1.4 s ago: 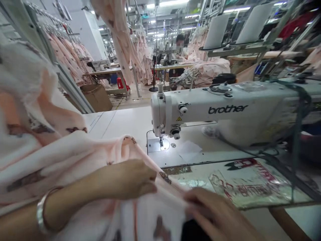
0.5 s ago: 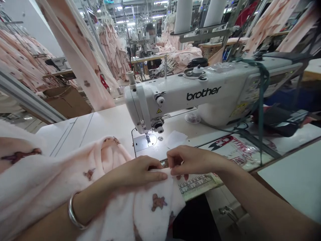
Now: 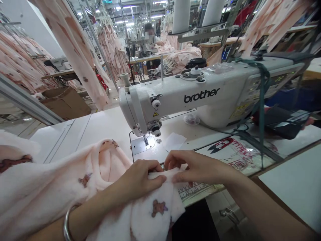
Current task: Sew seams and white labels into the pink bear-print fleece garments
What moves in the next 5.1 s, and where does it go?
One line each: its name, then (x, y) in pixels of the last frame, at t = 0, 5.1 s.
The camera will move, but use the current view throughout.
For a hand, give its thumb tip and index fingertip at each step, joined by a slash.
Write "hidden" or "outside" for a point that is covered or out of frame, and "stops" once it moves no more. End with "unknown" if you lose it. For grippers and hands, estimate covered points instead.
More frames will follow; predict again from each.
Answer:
left hand: (164, 176)/(161, 180) (101, 233)/outside
right hand: (174, 181)/(169, 171) (148, 226)/(158, 216)

